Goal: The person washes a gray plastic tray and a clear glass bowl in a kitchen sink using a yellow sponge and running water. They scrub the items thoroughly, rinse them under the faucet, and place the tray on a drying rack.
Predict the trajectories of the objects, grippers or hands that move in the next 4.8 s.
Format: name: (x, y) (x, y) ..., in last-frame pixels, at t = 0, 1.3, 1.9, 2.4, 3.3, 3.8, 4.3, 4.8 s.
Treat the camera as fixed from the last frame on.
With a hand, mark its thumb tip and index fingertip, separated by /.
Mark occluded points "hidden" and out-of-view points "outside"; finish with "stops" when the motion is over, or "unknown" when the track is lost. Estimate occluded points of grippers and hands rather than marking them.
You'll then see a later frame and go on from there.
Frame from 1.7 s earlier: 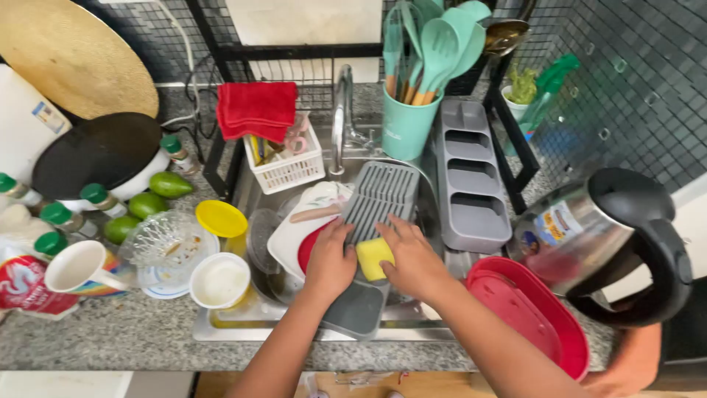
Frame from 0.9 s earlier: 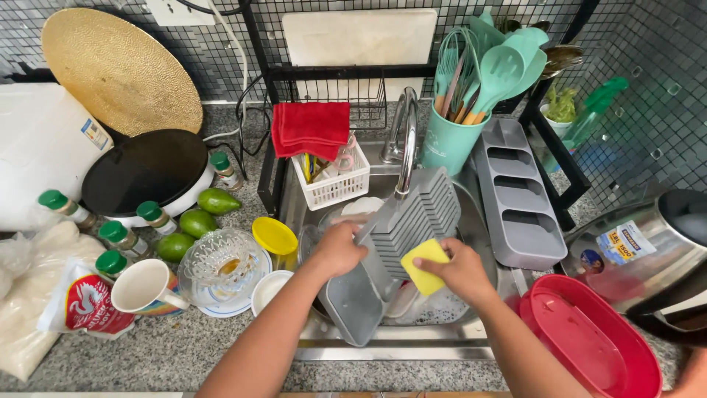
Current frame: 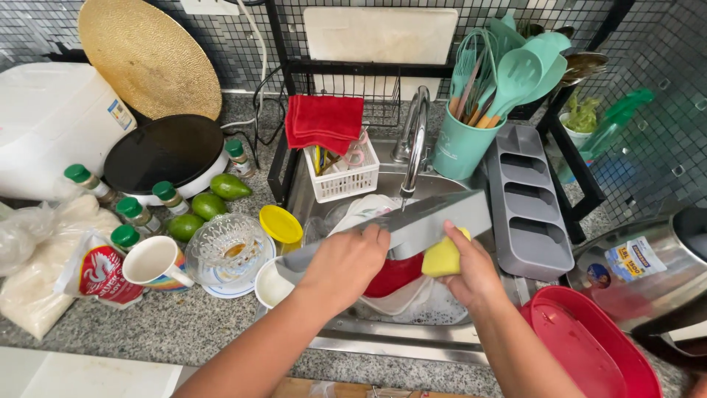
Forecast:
gray slotted plastic tray: (389, 234) (334, 254) (323, 250) (326, 253) (328, 254) (331, 255) (346, 257) (383, 219)
yellow and green sponge: (444, 255) (372, 298) (431, 253) (431, 246) (431, 235) (432, 236) (439, 238) (500, 208)
left hand: (366, 254)/(371, 244) (338, 276)/(347, 253) (335, 244)/(340, 243) (337, 251)/(340, 248) (339, 246)/(344, 243) (341, 247)/(346, 246) (358, 272)/(365, 244) (384, 245)/(379, 205)
right hand: (451, 224)/(445, 232) (380, 262)/(365, 271) (446, 220)/(431, 235) (415, 227)/(424, 227) (430, 226)/(435, 223) (426, 230)/(429, 225) (430, 234)/(441, 223) (470, 202)/(514, 182)

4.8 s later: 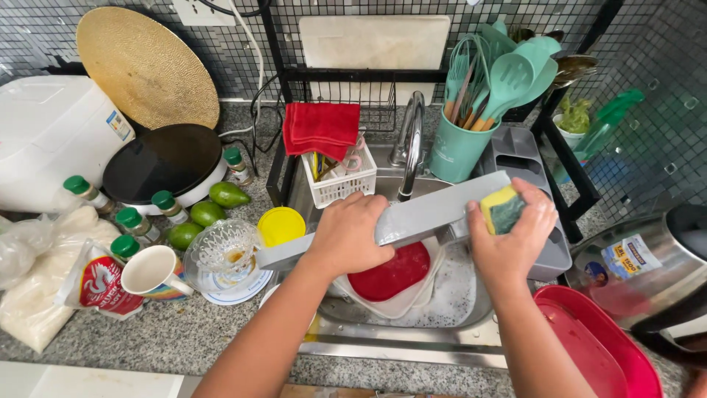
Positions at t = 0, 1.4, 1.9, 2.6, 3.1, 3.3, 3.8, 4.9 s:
gray slotted plastic tray: (387, 223) (414, 163) (383, 206) (376, 198) (373, 209) (378, 191) (381, 199) (343, 228)
yellow and green sponge: (503, 210) (340, 183) (364, 152) (419, 145) (376, 157) (437, 149) (424, 148) (327, 224)
left hand: (389, 249)/(382, 210) (378, 204)/(340, 128) (385, 211)/(359, 139) (366, 211)/(357, 141) (369, 217)/(362, 149) (360, 213)/(348, 147) (359, 225)/(347, 158) (290, 259)/(281, 207)
right hand: (472, 205)/(515, 185) (316, 195)/(332, 137) (348, 154)/(367, 120) (395, 149)/(402, 124) (356, 159)/(362, 125) (441, 144)/(423, 139) (434, 141)/(419, 120) (324, 238)/(318, 209)

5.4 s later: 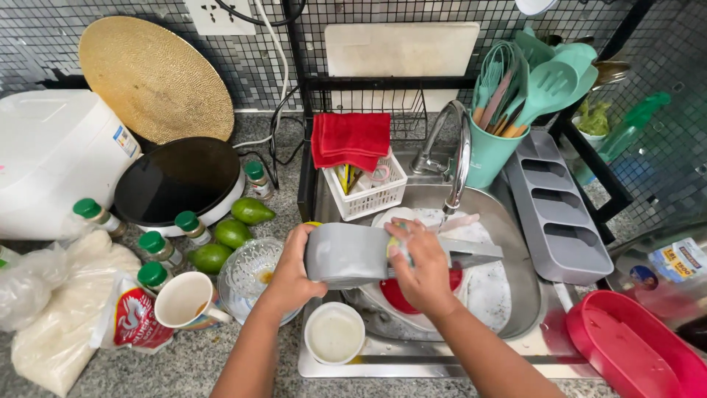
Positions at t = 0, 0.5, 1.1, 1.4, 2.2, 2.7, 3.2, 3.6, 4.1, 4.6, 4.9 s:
gray slotted plastic tray: (381, 254) (389, 252) (392, 251) (379, 260) (379, 254) (375, 234) (369, 237) (367, 236) (371, 197) (386, 185) (400, 181)
yellow and green sponge: (397, 248) (420, 234) (469, 238) (435, 241) (480, 260) (480, 263) (477, 274) (477, 273) (475, 266) (456, 283) (457, 283)
left hand: (325, 286)/(319, 233) (321, 284)/(315, 229) (351, 278)/(355, 211) (414, 284)/(415, 226) (432, 263)/(413, 228) (415, 236)/(402, 203) (413, 233)/(394, 200) (406, 230)/(396, 203) (369, 235)/(330, 217) (410, 263)/(389, 234) (397, 253)/(384, 229)
right hand: (399, 247)/(393, 228) (416, 235)/(411, 223) (465, 234)/(471, 222) (429, 241)/(433, 226) (495, 238)/(483, 233) (473, 243)/(473, 233) (474, 250)/(458, 246) (468, 262)/(459, 251) (470, 252)/(456, 229) (456, 265)/(442, 252) (450, 273)/(444, 276)

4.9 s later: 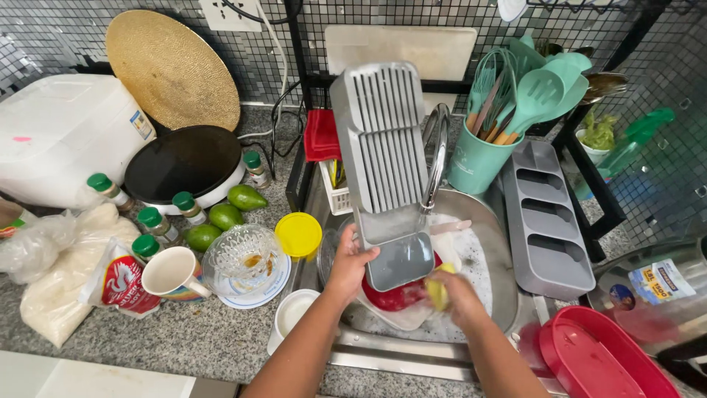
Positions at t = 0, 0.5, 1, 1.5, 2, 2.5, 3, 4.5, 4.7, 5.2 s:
gray slotted plastic tray: (387, 179) (396, 188) (393, 190) (384, 196) (382, 210) (383, 211) (379, 212) (375, 213) (375, 213) (380, 216)
yellow and green sponge: (439, 286) (405, 240) (396, 242) (391, 250) (375, 274) (377, 280) (378, 273) (401, 262) (378, 273) (379, 309)
left hand: (378, 250)/(368, 226) (379, 259)/(373, 234) (377, 266)/(375, 237) (370, 270)/(368, 241) (367, 279)/(363, 253) (369, 284)/(364, 256) (369, 286)/(366, 256) (372, 295)/(369, 260) (372, 291)/(369, 260) (372, 285)/(372, 259)
right hand: (432, 275)/(427, 278) (401, 244)/(414, 231) (394, 255)/(393, 243) (392, 269)/(386, 256) (373, 287)/(367, 269) (370, 288)/(367, 270) (372, 281)/(373, 260) (401, 268)/(402, 247) (381, 285)/(376, 260) (385, 331)/(388, 305)

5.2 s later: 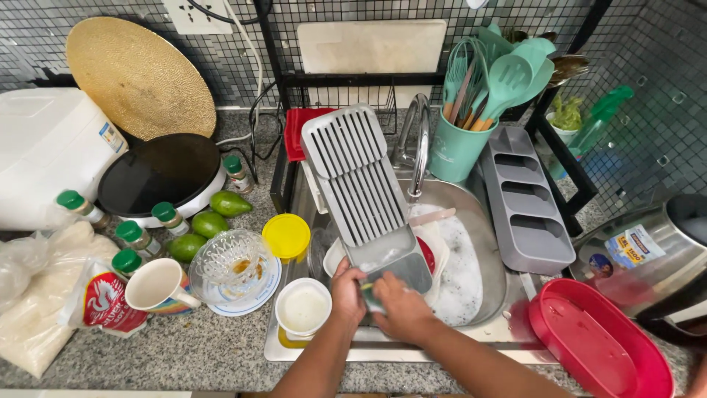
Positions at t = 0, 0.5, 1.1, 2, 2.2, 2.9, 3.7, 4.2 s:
gray slotted plastic tray: (365, 206) (371, 209) (368, 221) (388, 228) (390, 233) (390, 247) (383, 249) (389, 249)
yellow and green sponge: (372, 295) (375, 272) (425, 226) (444, 223) (445, 225) (441, 215) (396, 230) (390, 221)
left hand: (363, 274)/(361, 248) (364, 267)/(364, 248) (382, 278)/(374, 249) (362, 254)/(359, 250) (367, 259)/(363, 249) (317, 225)/(308, 206) (332, 214)/(311, 208) (331, 215)/(318, 209)
right hand: (380, 315)/(381, 291) (374, 287)/(375, 265) (415, 235)/(416, 223) (444, 228)/(439, 211) (446, 228)/(440, 214) (433, 230)/(424, 220) (383, 227)/(403, 222) (386, 228)/(390, 218)

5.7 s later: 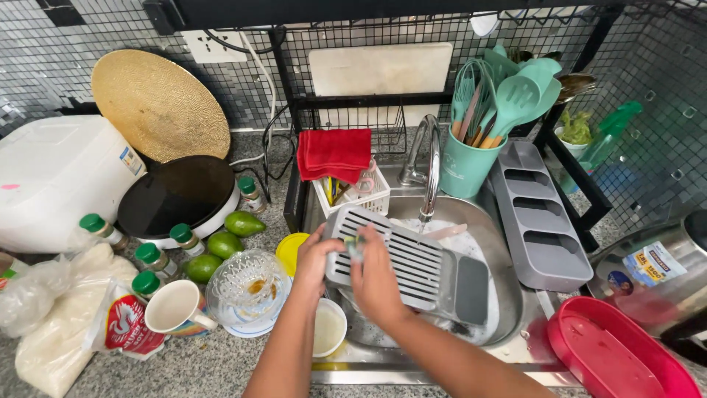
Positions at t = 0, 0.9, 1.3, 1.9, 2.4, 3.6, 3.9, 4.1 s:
yellow and green sponge: (356, 248) (403, 240) (370, 287) (403, 266) (408, 265) (382, 273) (403, 254) (386, 263)
left hand: (343, 247)/(329, 223) (338, 242)/(326, 228) (334, 239)/(323, 220) (332, 243)/(323, 220) (331, 245)/(322, 221) (326, 253)/(317, 216) stops
right hand: (364, 255)/(367, 231) (405, 247)/(414, 234) (374, 303)/(371, 290) (403, 277)/(403, 268) (404, 275)/(405, 266) (386, 286)/(380, 257) (405, 266)/(405, 238) (391, 279)/(385, 250)

